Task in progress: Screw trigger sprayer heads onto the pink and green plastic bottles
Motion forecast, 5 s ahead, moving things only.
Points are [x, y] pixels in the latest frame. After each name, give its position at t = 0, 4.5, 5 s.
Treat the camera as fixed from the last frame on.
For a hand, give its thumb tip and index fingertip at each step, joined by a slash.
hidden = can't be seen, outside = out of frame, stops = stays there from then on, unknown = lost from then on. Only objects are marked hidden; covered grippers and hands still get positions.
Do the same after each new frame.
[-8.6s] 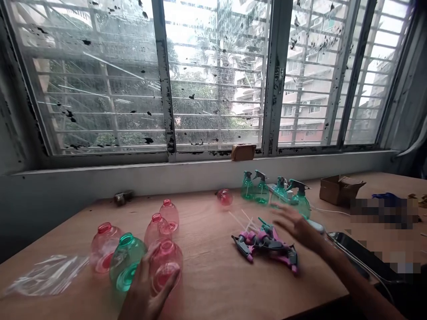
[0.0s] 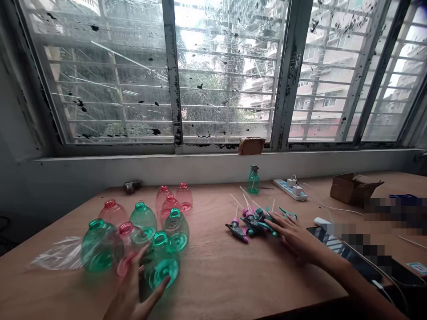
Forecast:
green plastic bottle: [161, 263] [170, 236] [170, 236]
left hand: [163, 273]/[149, 248] [216, 286]/[216, 256] [208, 286]/[208, 260]
right hand: [289, 239]/[264, 222] [232, 297]/[227, 253] [237, 285]/[233, 256]

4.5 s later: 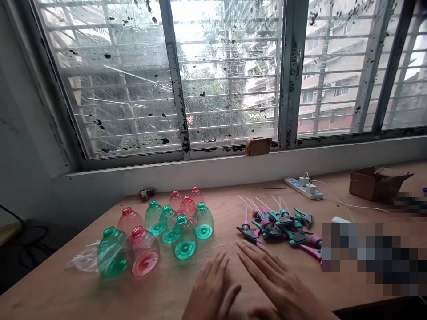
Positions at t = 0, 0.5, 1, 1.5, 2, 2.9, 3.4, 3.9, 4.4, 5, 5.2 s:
green plastic bottle: [183, 239] [183, 239] [183, 239] [183, 238] [222, 273] [212, 265] [235, 276] stops
teal and grey trigger sprayer head: hidden hidden hidden hidden [298, 221] [299, 256] [279, 257] [287, 263] [284, 266] [286, 265] [288, 266]
left hand: [231, 287]/[229, 258] [223, 288]/[222, 262] [210, 269]/[214, 255] [187, 237]/[173, 223] [222, 298]/[209, 253] [205, 268]/[200, 248] [227, 282]/[218, 253] [229, 282]/[220, 253] [229, 299]/[216, 258] [239, 314]/[214, 251] [221, 287]/[216, 251]
right hand: [247, 298]/[239, 255] [252, 287]/[246, 258] [252, 289]/[247, 259] [292, 230]/[276, 217] [293, 224]/[281, 215] [302, 234]/[294, 228] [270, 273]/[267, 257] [268, 278]/[264, 262] [266, 283]/[259, 263] [268, 279]/[264, 269] [269, 280]/[265, 269]

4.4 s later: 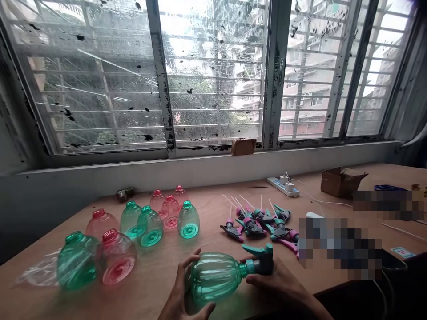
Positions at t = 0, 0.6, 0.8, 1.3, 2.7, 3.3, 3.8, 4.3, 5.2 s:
left hand: [210, 300]/[198, 259] [219, 314]/[197, 252] [201, 289]/[199, 252] [204, 290]/[201, 253] [203, 294]/[200, 254] [214, 302]/[200, 253] [213, 310]/[202, 254] [211, 306]/[201, 253] [212, 309]/[204, 250]
right hand: [246, 280]/[241, 261] [248, 275]/[245, 266] [249, 276]/[246, 266] [249, 276]/[246, 268] [249, 277]/[248, 266] [250, 272]/[248, 264] stops

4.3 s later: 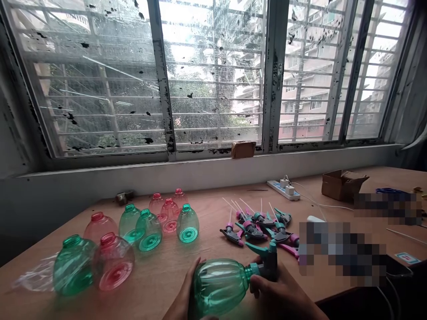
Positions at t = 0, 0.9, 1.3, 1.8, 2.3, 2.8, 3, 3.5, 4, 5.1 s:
left hand: [210, 314]/[200, 258] [211, 317]/[203, 255] [200, 293]/[201, 258] [207, 314]/[200, 258] [210, 311]/[202, 258] [202, 299]/[197, 256] outside/[203, 256] outside/[203, 257] [209, 314]/[203, 259] [196, 279]/[199, 255]

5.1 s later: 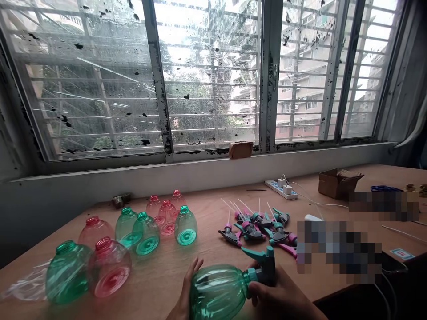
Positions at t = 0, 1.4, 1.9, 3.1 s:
left hand: [195, 282]/[197, 258] [197, 293]/[200, 263] [205, 319]/[200, 262] [196, 307]/[201, 261]

